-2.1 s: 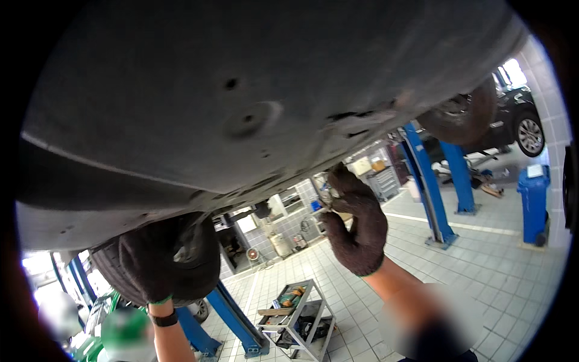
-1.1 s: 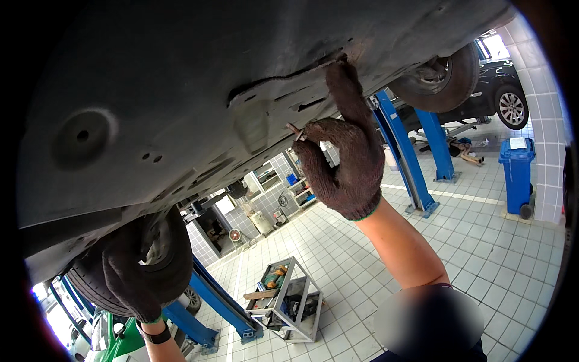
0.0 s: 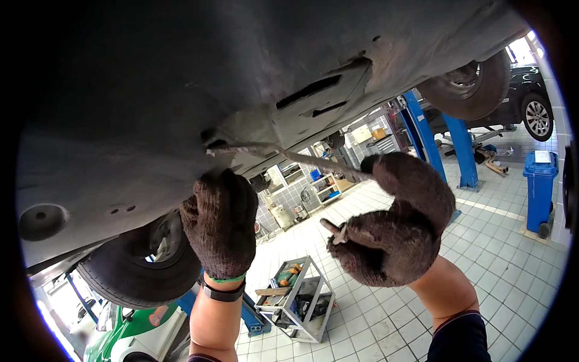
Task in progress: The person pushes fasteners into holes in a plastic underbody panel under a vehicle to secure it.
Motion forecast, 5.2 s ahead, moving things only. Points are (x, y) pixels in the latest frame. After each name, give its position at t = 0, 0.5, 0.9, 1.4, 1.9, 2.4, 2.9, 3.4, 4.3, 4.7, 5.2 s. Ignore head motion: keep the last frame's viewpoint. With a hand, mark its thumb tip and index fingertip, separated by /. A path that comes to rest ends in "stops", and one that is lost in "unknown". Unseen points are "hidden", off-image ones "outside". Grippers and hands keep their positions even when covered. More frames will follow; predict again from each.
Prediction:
metal bolt with washer: (335, 230) (313, 148) (282, 130) (218, 111) (210, 105) (228, 103) hidden hidden hidden hidden hidden
dark plastic underbody panel: (244, 122) (237, 118) (204, 114) (129, 111) (129, 110) (154, 113) (190, 95) (260, 77) (240, 141) stops
left hand: (195, 185)/(211, 181) (223, 169)/(214, 155) (193, 151)/(209, 145) (212, 170)/(198, 153) (213, 172)/(200, 151) (228, 173)/(211, 141) (232, 150)/(226, 134) (206, 150)/(224, 142) (315, 296)/(314, 288) (344, 359)/(348, 352) (319, 355)/(326, 356)
right hand: (332, 242)/(343, 223) (324, 163)/(342, 141) (302, 146)/(317, 125) (236, 141)/(258, 116) (240, 133)/(263, 112) (237, 130)/(257, 112) (245, 124)/(265, 109) (240, 124)/(263, 119) (354, 299)/(359, 296) (347, 348)/(350, 345) (322, 356)/(325, 354)

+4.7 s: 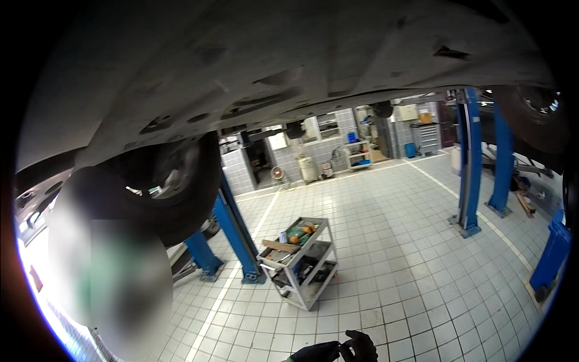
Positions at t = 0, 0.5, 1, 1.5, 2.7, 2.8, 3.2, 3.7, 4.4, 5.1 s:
left hand: (335, 356)/(340, 349) (311, 346)/(317, 348) (294, 339)/(299, 340) (277, 264)/(281, 266) (283, 107)/(298, 105) (305, 101)/(320, 104) (336, 106)/(343, 110) (419, 96)/(420, 111) (428, 80)/(435, 85) (441, 83)/(445, 97)
right hand: (343, 347)/(347, 345) (314, 349)/(317, 347) (297, 336)/(300, 337) (336, 310)/(337, 309) (385, 285)/(385, 284) (387, 288)/(388, 288) (413, 277)/(413, 276) (431, 267)/(432, 267) (453, 265)/(454, 265) (473, 254)/(474, 254)

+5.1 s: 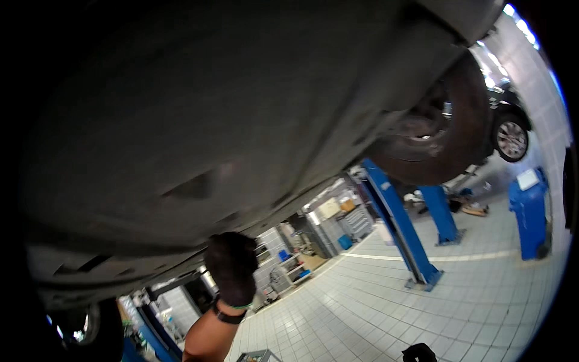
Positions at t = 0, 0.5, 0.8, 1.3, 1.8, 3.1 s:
left hand: (210, 241)/(240, 245) (163, 272)/(195, 274) (90, 293)/(122, 293) (87, 302)/(107, 310) (65, 319)/(83, 319) (106, 325)/(119, 330)
right hand: (408, 355)/(408, 355) outside/(381, 360) outside outside outside outside

